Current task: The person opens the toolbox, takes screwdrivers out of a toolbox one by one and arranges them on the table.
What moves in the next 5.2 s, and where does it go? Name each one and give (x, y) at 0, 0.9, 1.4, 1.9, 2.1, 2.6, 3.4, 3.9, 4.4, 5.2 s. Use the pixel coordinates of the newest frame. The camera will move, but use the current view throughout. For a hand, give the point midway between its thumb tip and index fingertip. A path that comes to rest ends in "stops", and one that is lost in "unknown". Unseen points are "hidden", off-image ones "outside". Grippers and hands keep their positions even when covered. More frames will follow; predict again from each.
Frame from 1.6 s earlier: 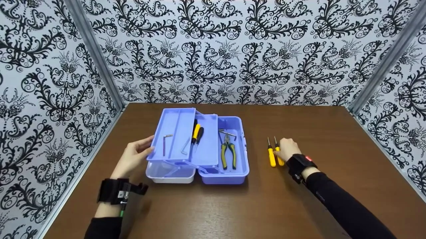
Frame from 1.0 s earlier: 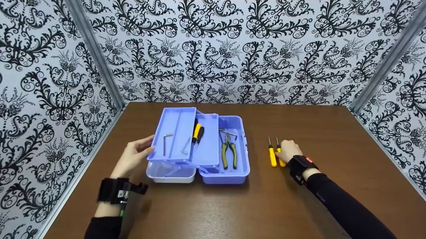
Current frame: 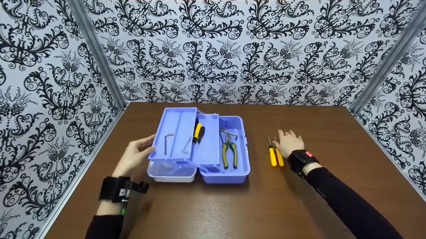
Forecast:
small black screwdriver: (200, 137) (200, 137) (200, 137) (200, 137) (200, 137) (201, 140) (202, 145) (205, 144) (210, 135) (231, 129)
right hand: (278, 138) (256, 126) (235, 127) (218, 130) (210, 133) (200, 138) (206, 140) (208, 137) (216, 134) (234, 137)

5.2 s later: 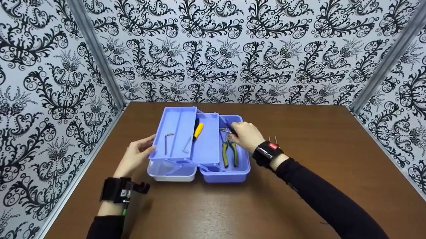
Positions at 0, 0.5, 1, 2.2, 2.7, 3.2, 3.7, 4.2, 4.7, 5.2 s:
small black screwdriver: (231, 129) (246, 128) (268, 132) (286, 150) (285, 152) stops
right hand: (234, 137) (248, 136) (270, 141) (287, 157) (287, 157) (291, 154) (288, 140) (276, 133) (261, 130) (245, 128)

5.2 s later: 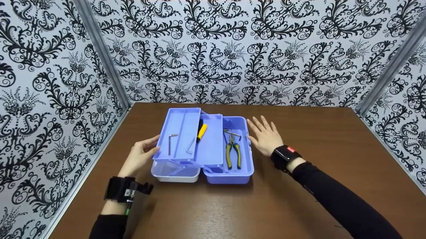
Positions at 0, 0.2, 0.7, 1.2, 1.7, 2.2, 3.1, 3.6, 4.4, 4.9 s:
yellow-handled screwdriver: (200, 135) (200, 135) (200, 135) (200, 135) (200, 135) (206, 143) (218, 136) (228, 131) (262, 126) (288, 136)
right hand: (249, 130) (243, 130) (224, 128) (208, 132) (201, 141) (210, 143) (224, 134) (235, 132) (264, 132) (291, 143)

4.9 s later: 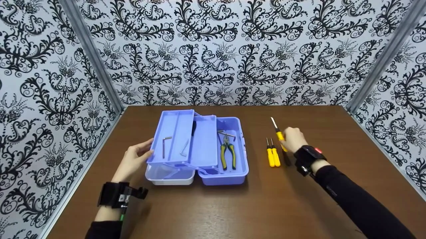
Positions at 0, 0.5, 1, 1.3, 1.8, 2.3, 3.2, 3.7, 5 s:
yellow-handled screwdriver: (280, 135) (290, 150) (289, 152) stops
left hand: (155, 147) (155, 147) (155, 147) (155, 147) (154, 147) (155, 147) (155, 147) (155, 146) (159, 160)
right hand: (284, 142) (294, 154) (292, 157) (292, 157) (292, 157) (280, 140) (251, 144) (248, 146) (243, 150)

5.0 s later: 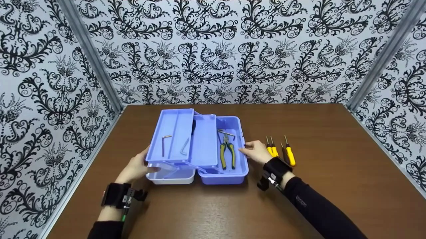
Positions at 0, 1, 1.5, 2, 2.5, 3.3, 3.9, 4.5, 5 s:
left hand: (159, 159) (156, 169) (154, 160) (155, 158) (155, 159) (154, 166) (156, 172) (147, 146) (153, 148)

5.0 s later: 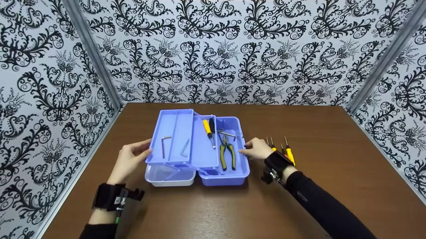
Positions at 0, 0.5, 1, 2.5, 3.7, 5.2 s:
yellow flathead screwdriver: (208, 131) (208, 131) (208, 131) (205, 128) (217, 123) (273, 138)
right hand: (242, 151) (235, 132) (210, 134) (205, 138) (218, 126) (272, 138)

